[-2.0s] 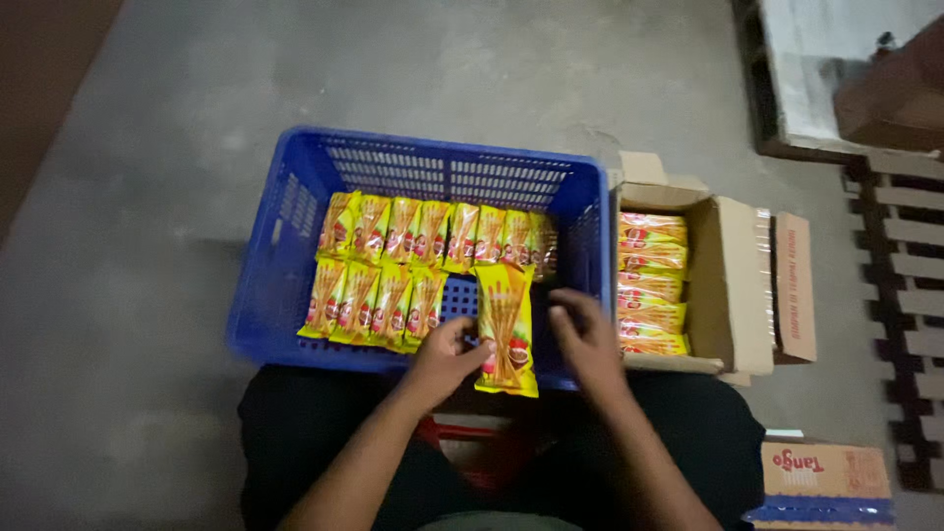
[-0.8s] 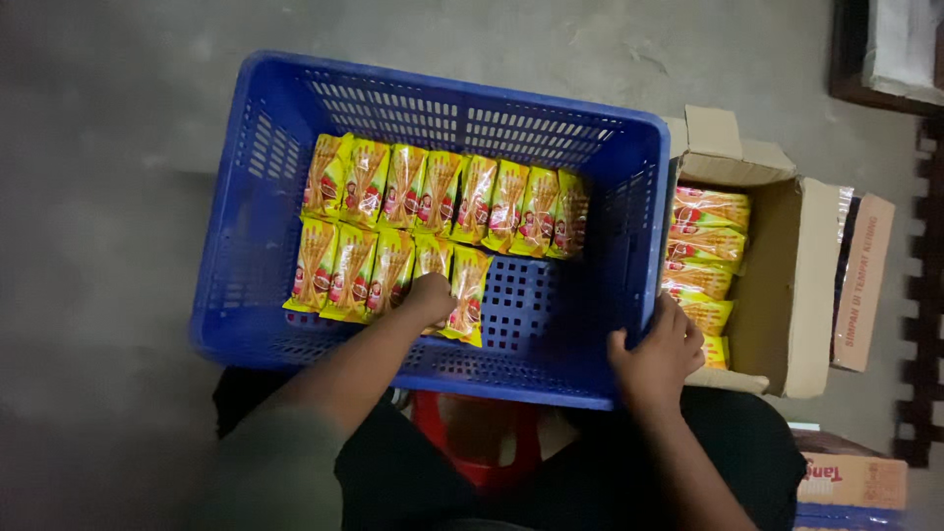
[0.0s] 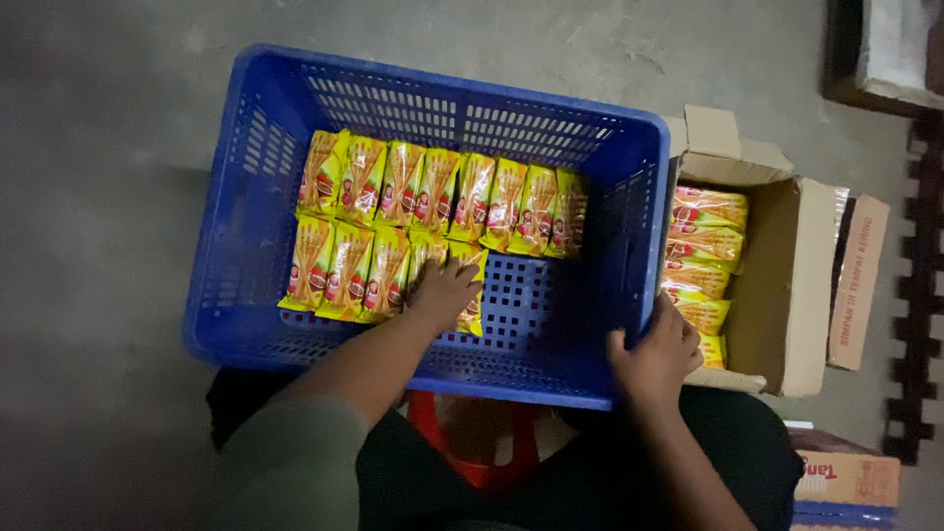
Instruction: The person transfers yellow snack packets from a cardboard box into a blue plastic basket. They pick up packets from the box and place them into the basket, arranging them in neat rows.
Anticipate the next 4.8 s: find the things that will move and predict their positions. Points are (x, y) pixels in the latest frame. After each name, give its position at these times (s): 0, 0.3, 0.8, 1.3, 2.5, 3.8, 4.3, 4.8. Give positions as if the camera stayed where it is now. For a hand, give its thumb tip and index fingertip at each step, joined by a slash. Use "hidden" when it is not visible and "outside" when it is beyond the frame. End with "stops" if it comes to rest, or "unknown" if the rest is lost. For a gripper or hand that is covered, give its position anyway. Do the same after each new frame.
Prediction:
yellow snack packet: hidden hidden hidden hidden (704, 232) (583, 348) (501, 272) (495, 290)
left hand: (453, 318)/(475, 286) (458, 323)/(465, 276) (454, 323)/(469, 275) (497, 358)/(493, 342) (472, 339)/(463, 350) (565, 382)/(550, 349) (488, 288)/(473, 276) (490, 311)/(476, 306)
right hand: (621, 335)/(661, 295) (621, 336)/(661, 296) (620, 333)/(661, 294) (628, 329)/(660, 296) (722, 236)/(706, 236) (592, 339)/(590, 339) (616, 321)/(659, 295) (614, 325)/(659, 292)

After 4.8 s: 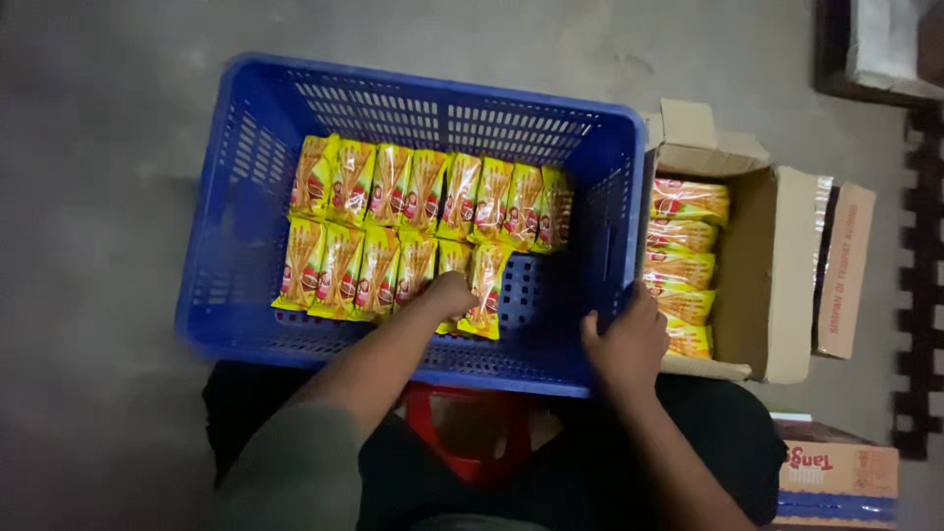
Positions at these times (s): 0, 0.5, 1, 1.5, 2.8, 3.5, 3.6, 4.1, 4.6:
yellow snack packet: hidden hidden hidden hidden (666, 312) (666, 312) (665, 311) (674, 310) (767, 297)
left hand: (479, 309)/(466, 305) (489, 313)/(484, 295) (470, 310)/(491, 291) (482, 321)/(491, 290) (472, 329)/(465, 336) (466, 330)/(464, 341) (463, 328)/(461, 341) (468, 330)/(467, 335) (474, 333)/(468, 341)
right hand: (595, 317)/(639, 283) (594, 319)/(639, 282) (598, 321)/(642, 284) (598, 320)/(642, 283) (703, 334)/(711, 339) (696, 341)/(706, 339) (688, 333)/(704, 326) (704, 360)/(719, 325) (815, 300)/(809, 300)

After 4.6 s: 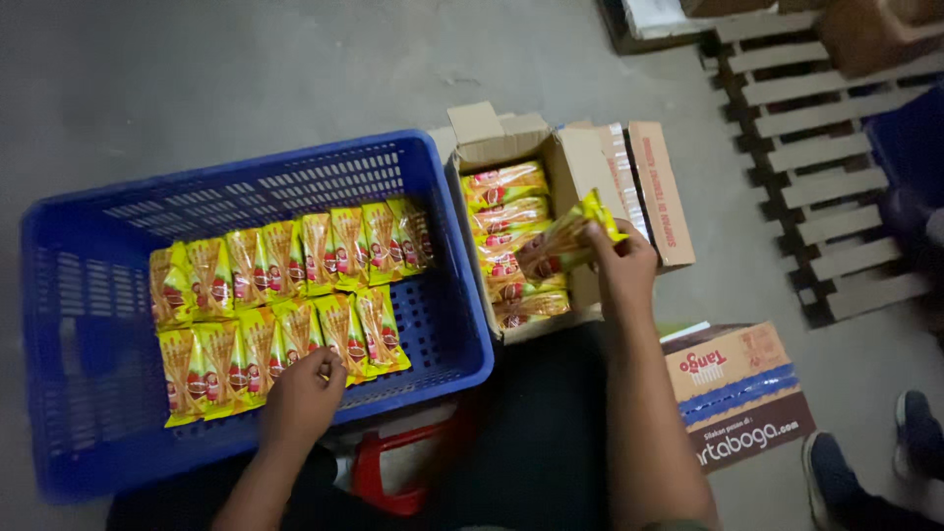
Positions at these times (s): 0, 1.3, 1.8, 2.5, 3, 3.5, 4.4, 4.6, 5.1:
yellow snack packet: (566, 239) (338, 309) (400, 309) (412, 332) (399, 318) stops
left hand: (340, 369)/(338, 379) (341, 334)/(334, 357) (404, 336)/(390, 342) (409, 363)/(398, 365) (388, 339)/(378, 319) (407, 340)/(391, 292) (357, 358)/(351, 342) (351, 372)/(349, 362) (352, 364)/(352, 367)
right hand: (591, 227)/(590, 229) (464, 308)/(489, 284) (467, 313)/(486, 285) (467, 315)/(486, 286) (466, 315)/(485, 285) (468, 315)/(485, 286) (463, 312)/(483, 286) (463, 315)/(486, 283) (556, 248)/(542, 255)

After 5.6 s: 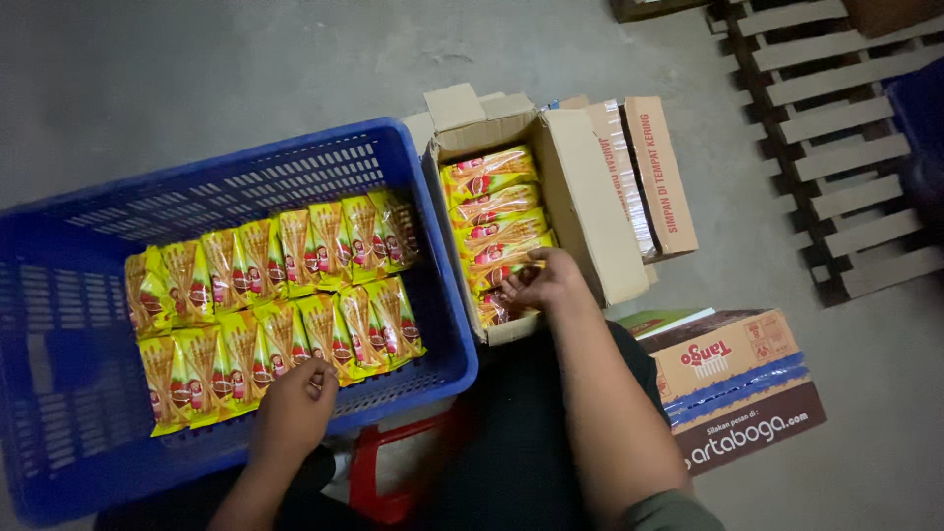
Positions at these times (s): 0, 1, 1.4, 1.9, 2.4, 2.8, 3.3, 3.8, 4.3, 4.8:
yellow snack packet: (509, 292) (411, 342) (376, 357) (380, 310) (427, 313) (417, 312) (418, 315) (426, 315) (419, 316) (419, 316)
left hand: (331, 379)/(335, 380) (385, 402)/(386, 369) (367, 398)/(367, 386) (377, 331)/(375, 337) (421, 348)/(417, 352) (412, 343)/(403, 308) (420, 335)/(410, 295) (410, 340)/(412, 301) (383, 379)/(382, 363) (371, 377)/(372, 385)
right hand: (530, 259)/(535, 265) (425, 324)/(427, 314) (463, 318)/(456, 309) (513, 288)/(515, 279) (506, 292)/(512, 281) (503, 291)/(509, 282) (502, 291)/(511, 283) (503, 290)/(511, 282) (495, 293)/(503, 300) (530, 241)/(525, 244)

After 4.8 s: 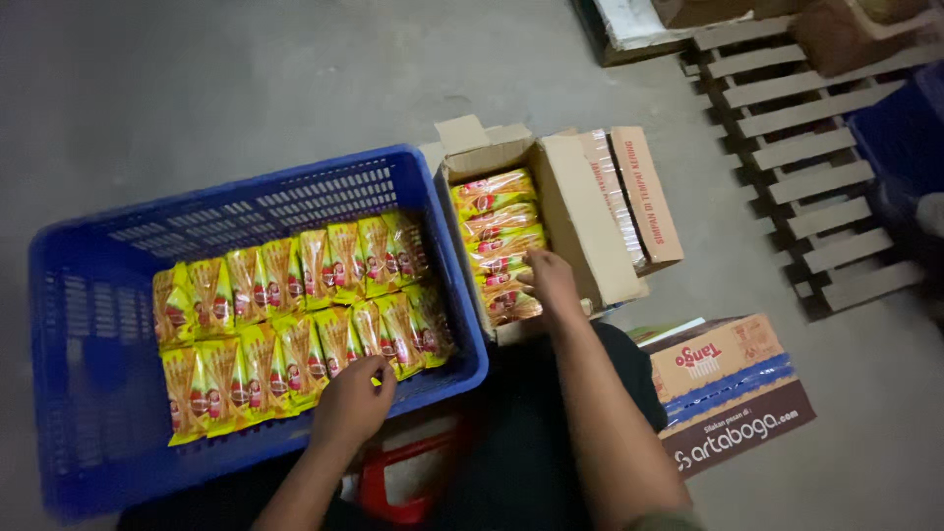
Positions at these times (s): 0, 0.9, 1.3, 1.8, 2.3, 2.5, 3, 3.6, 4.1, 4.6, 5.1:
yellow snack packet: (506, 257) (506, 240) (507, 238) (466, 279) (338, 342) (236, 326) (189, 301) (161, 304) stops
left hand: (390, 369)/(390, 379) (391, 371)/(394, 386) (388, 370)/(389, 385) (392, 367)/(392, 359) (330, 378)/(325, 377) (232, 370)/(236, 367) (191, 326)/(195, 324) (217, 343)/(205, 304) (191, 332)/(169, 309) (190, 328)/(188, 317) (288, 417)/(292, 399)
right hand: (530, 249)/(526, 253) (514, 254)/(509, 265) (513, 240)/(511, 251) (483, 268)/(481, 272) (439, 296)/(445, 264) (456, 282)/(476, 248) (460, 277)/(488, 245) (449, 280)/(477, 251) (473, 277)/(495, 246) (445, 279)/(473, 249) (433, 282)/(457, 257)

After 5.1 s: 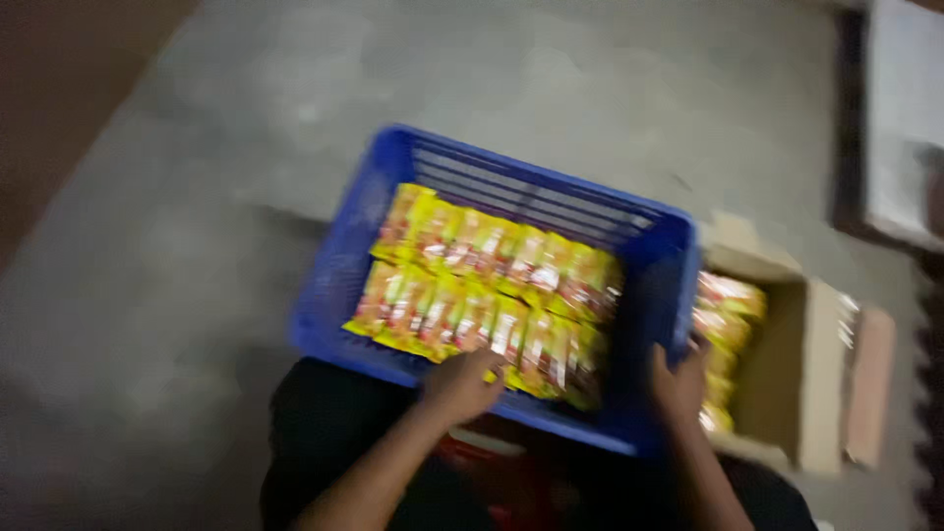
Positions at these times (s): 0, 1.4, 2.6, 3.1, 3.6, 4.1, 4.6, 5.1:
yellow snack packet: (730, 294) (730, 295) (588, 391) (513, 332) (455, 240) (442, 226) stops
left hand: (501, 377)/(505, 364) (484, 362)/(481, 375) (577, 401)/(577, 388) (497, 343)/(495, 352) (441, 247)/(438, 250) (436, 240)/(431, 234) (464, 255)/(442, 221) (453, 256)/(438, 219)
right hand: (658, 343)/(689, 335) (743, 296)/(730, 305) (605, 379)/(610, 390) (649, 361)/(677, 341) (644, 364)/(674, 345) (646, 370)/(667, 358) stops

